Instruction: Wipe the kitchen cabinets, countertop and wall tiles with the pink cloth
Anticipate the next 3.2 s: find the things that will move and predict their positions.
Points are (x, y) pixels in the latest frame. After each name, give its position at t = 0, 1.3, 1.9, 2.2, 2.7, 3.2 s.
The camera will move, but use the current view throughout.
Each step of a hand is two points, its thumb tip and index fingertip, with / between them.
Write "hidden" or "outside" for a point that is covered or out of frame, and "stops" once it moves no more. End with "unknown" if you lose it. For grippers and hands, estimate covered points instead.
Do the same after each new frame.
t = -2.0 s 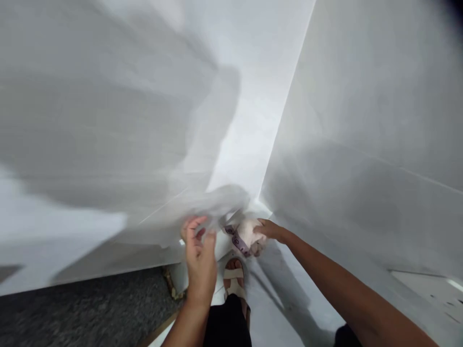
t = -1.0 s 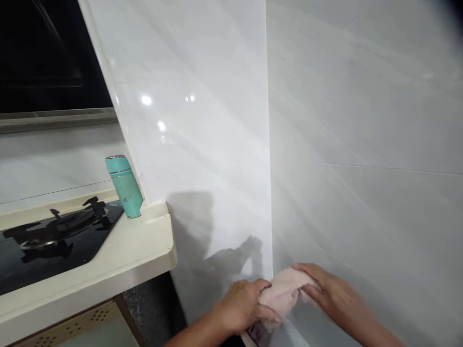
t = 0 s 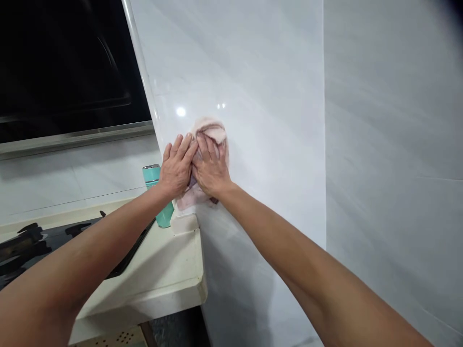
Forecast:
pink cloth with purple pattern: (205, 162) (309, 192) (220, 185) (210, 212) (170, 326) (178, 313)
left hand: (192, 161)/(198, 146) (226, 233)/(224, 215) (227, 232)/(217, 198) (199, 226)/(194, 195) (168, 309)/(172, 242) (199, 334)/(211, 267)
right hand: (191, 165)/(187, 148) (293, 199)/(308, 189) (212, 197)/(209, 191) (203, 199)/(195, 188) (142, 310)/(137, 295) (191, 312)/(176, 295)

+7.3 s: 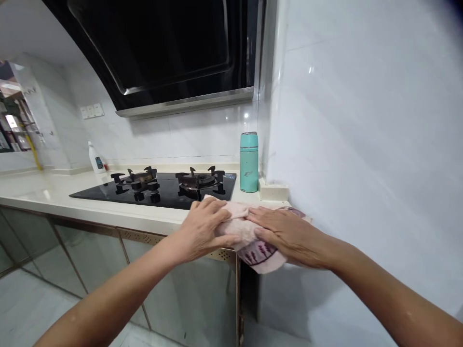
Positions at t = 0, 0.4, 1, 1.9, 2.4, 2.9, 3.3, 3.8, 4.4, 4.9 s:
pink cloth with purple pattern: (252, 233) (252, 215) (208, 206) (151, 201) (256, 237) (222, 248) (185, 258) (213, 265) (233, 280) (221, 285)
left hand: (240, 242)/(229, 222) (227, 191)/(222, 189) (215, 199)/(209, 190) (147, 203)/(143, 196) (252, 256)/(245, 234) (234, 261)/(234, 261) (184, 258)/(177, 245) (224, 270)/(217, 254) (242, 293)/(242, 283) (220, 285)/(214, 288)
right hand: (255, 230)/(242, 217) (241, 203)/(237, 201) (252, 235)/(245, 221) (254, 228)/(253, 223) (274, 200)/(259, 198) (239, 242)/(233, 232) (198, 260)/(187, 247) (246, 270)/(236, 261) (255, 278)/(253, 264) (237, 294)/(248, 271)

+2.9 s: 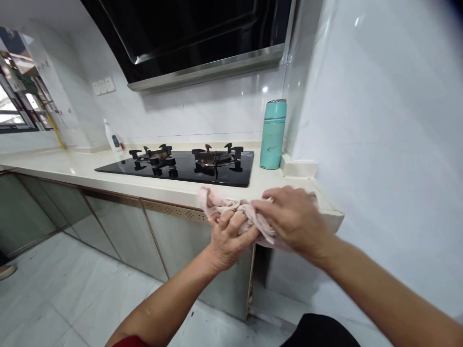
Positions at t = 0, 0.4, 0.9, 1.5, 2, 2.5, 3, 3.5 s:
pink cloth with purple pattern: (242, 218) (203, 227) (230, 234) (251, 247) (236, 253) (245, 304) (267, 274) (255, 279)
left hand: (252, 231)/(254, 230) (202, 228)/(195, 215) (240, 239)/(234, 224) (259, 258)/(261, 250) (234, 253)/(229, 255) (247, 283)/(247, 286) (262, 272)/(255, 255) (257, 301)/(251, 285)
right hand: (261, 212)/(254, 203) (216, 229)/(205, 217) (263, 240)/(253, 231) (273, 247)/(270, 235) (251, 260)/(263, 242) unknown

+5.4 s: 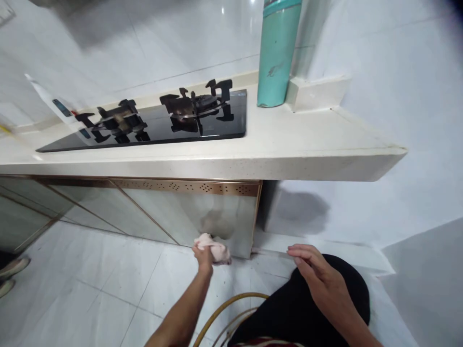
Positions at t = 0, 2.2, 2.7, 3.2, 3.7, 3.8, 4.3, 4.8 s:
pink cloth with purple pattern: (213, 249) outside outside hidden hidden hidden hidden hidden
left hand: (211, 240)/(203, 240) outside outside unknown
right hand: (297, 257)/(289, 255) outside unknown

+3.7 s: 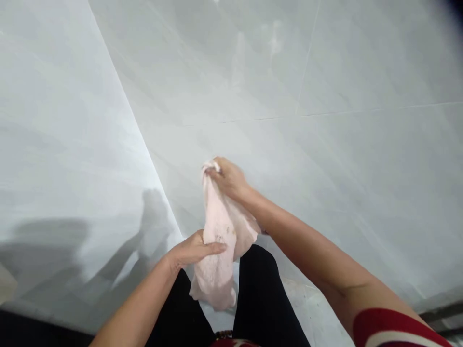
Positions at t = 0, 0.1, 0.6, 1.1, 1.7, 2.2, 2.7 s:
pink cloth with purple pattern: (221, 241) (220, 258) (215, 239) (218, 250) (215, 241) (221, 252) (233, 274)
left hand: (224, 243)/(228, 235) (210, 223)/(214, 224) (210, 214)/(217, 212) (201, 229)/(194, 230) (181, 229)/(182, 216) unknown
right hand: (207, 174)/(210, 170) (203, 199)/(208, 181) (227, 245)/(228, 238) (252, 195)/(253, 206) (258, 224)/(244, 198) (261, 202)/(269, 211) (258, 237)/(261, 231)

